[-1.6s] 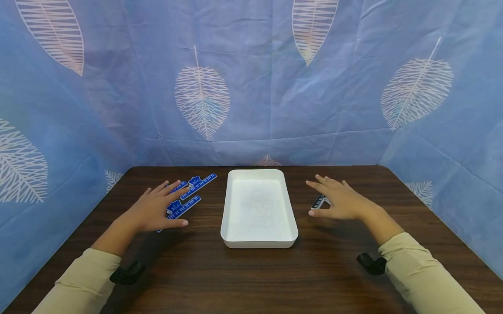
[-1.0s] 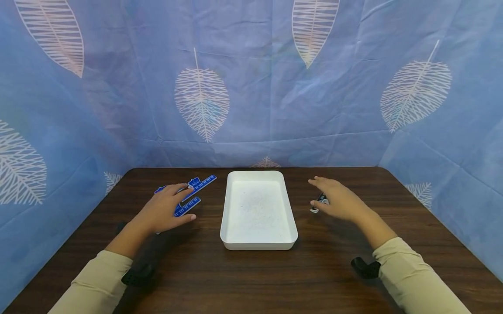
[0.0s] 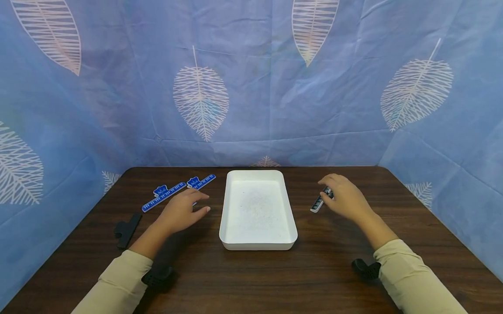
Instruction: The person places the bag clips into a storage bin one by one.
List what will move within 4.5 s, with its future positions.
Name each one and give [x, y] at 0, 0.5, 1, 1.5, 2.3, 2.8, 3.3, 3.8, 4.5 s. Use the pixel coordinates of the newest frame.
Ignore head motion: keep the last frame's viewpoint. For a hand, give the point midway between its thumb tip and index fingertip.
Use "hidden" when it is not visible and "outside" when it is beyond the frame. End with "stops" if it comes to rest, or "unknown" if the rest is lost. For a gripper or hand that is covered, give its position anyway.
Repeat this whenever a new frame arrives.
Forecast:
left hand: [215, 204] [221, 202] [224, 201] [230, 201] stops
right hand: [326, 189] [329, 192] [329, 196] [325, 197] [329, 198] [330, 198] [331, 198] [329, 196] [325, 194]

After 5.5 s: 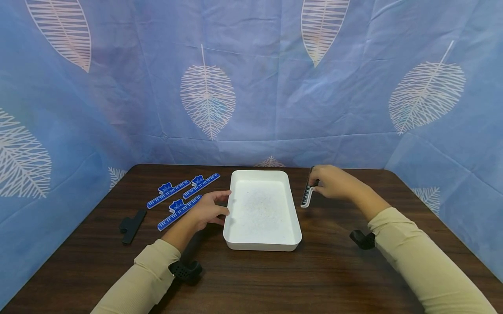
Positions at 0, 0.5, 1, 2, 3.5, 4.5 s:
black and white piano-pattern bag clip: [309, 190] [300, 185] [286, 186] [265, 194] [255, 196] [256, 195]
right hand: [317, 189] [309, 186] [295, 186] [271, 192] [263, 197] [268, 193]

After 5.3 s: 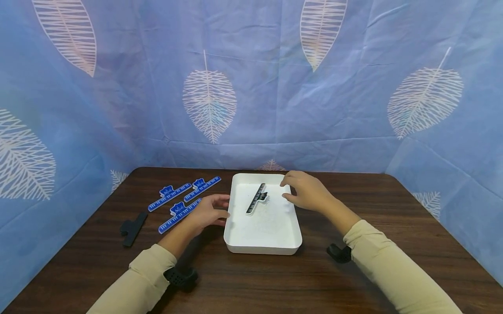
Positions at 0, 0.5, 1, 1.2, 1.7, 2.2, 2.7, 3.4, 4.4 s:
left hand: [236, 205] [232, 203] [223, 200] [221, 201] [215, 203] [203, 205] [192, 210] stops
right hand: [287, 192] [300, 191] [304, 196] [303, 198] [302, 197] [300, 198] [298, 200] stops

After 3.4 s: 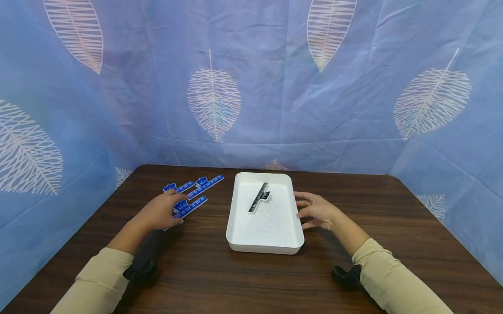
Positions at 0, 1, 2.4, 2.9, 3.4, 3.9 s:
blue piano-pattern bag clip: [184, 210] [185, 210] [199, 197] [215, 196] [224, 194] [233, 191]
left hand: [192, 210] [194, 209] [208, 199] [221, 196] [230, 194] [239, 190]

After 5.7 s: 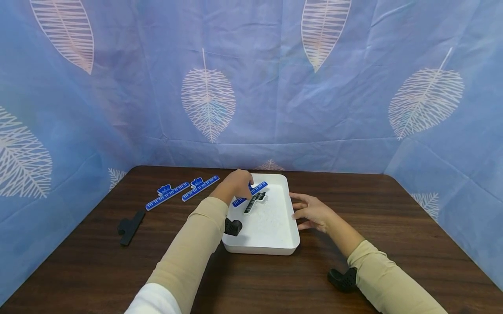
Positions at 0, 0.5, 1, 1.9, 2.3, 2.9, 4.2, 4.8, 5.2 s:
left hand: [257, 192] [255, 196] [253, 195] [262, 197] [262, 199] [255, 200] [215, 203] [193, 204] [180, 204]

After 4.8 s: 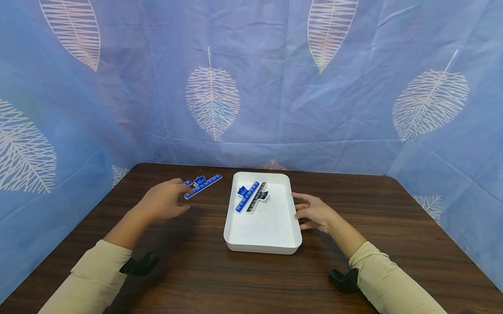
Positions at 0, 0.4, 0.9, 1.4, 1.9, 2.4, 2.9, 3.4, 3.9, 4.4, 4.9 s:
plain black bag clip: [134, 226] [134, 226] [134, 226] [134, 226] [136, 225] [138, 224] [142, 220] [153, 215] [168, 212] [184, 210] [198, 207]
left hand: [197, 203] [184, 202] [169, 204] [155, 213] [149, 219] [149, 220] [155, 215] [169, 210] [183, 208] [198, 207] [213, 205]

